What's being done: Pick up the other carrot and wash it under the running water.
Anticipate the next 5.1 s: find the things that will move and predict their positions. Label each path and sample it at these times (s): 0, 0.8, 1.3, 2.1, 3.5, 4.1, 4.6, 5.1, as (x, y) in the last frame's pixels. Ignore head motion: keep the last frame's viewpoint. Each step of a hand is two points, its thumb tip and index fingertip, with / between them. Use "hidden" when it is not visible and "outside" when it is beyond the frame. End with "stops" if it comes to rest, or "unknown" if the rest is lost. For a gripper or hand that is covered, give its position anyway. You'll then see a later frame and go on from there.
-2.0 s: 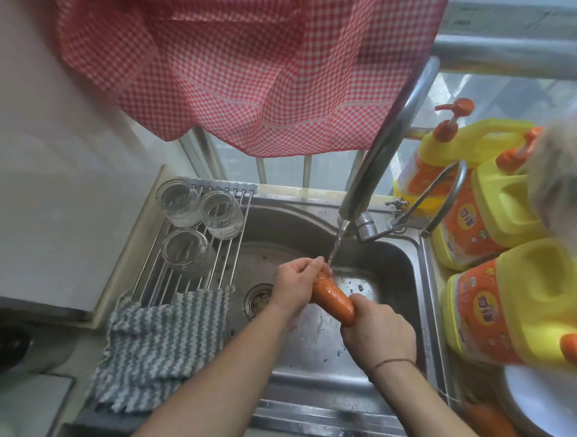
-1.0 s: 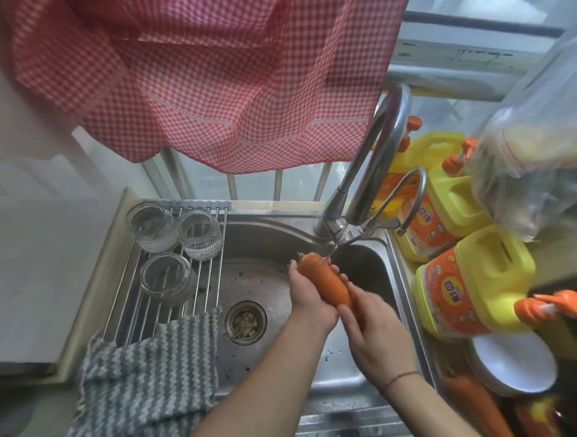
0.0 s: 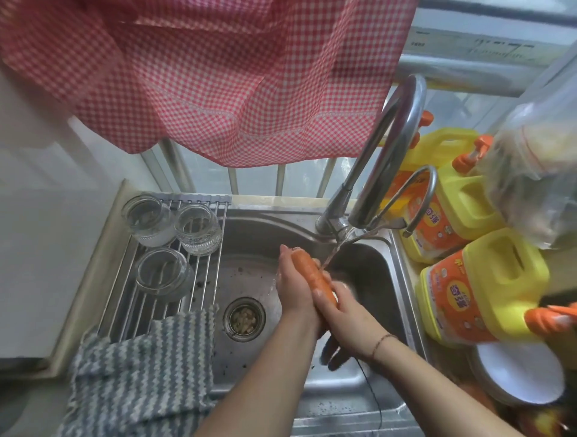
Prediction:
orange carrot with a long root: (315, 279) (313, 262) (313, 274) (299, 257) (298, 261) (316, 277) (313, 296) (312, 307)
metal faucet lever: (389, 224) (389, 224) (389, 224) (389, 224) (389, 224) (375, 231) (370, 232) (375, 224)
left hand: (290, 243)/(313, 259) (288, 239)/(324, 252) (303, 235)/(326, 254) (290, 231)/(300, 246) (318, 260)/(309, 253) (308, 240)/(326, 249) (304, 261)/(332, 281) (314, 273)/(330, 291)
right hand: (312, 288)/(315, 273) (319, 287)/(337, 298) (338, 316)/(338, 319) (373, 262)/(363, 263) (338, 258)/(332, 277) (377, 229)/(369, 242) (387, 219)/(370, 243) (362, 241)/(356, 249)

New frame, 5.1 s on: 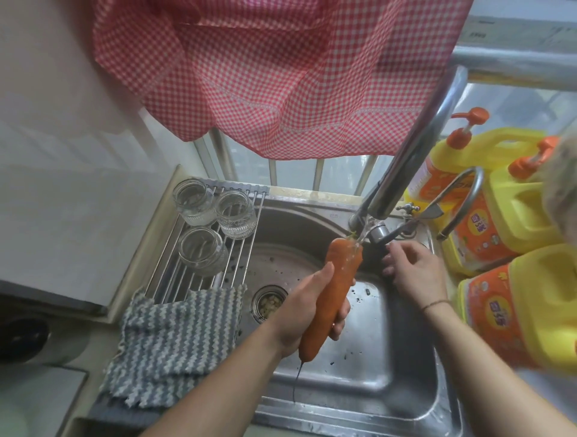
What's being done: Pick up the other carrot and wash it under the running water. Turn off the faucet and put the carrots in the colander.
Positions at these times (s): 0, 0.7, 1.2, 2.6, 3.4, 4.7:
orange carrot with a long root: (331, 297) (299, 335) (288, 333) (427, 376) outside outside
left hand: (336, 264)/(352, 286) (308, 280)/(328, 326) (300, 281)/(315, 332) (365, 357)/(367, 302) (304, 392)/(293, 351) outside
right hand: (393, 241)/(386, 249) (325, 299)/(329, 261) (327, 285)/(320, 268) (434, 367)/(451, 344) (394, 341)/(416, 312) outside

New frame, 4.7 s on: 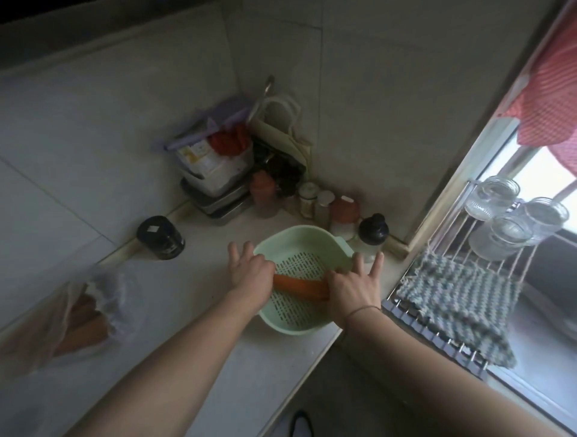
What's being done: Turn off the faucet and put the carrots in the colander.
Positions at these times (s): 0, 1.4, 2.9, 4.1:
orange carrot: hidden outside outside (313, 262)
left hand: (265, 271)/(267, 270) outside outside (308, 275)/(312, 249)
right hand: (326, 292)/(325, 281) outside outside (323, 270)/(324, 244)

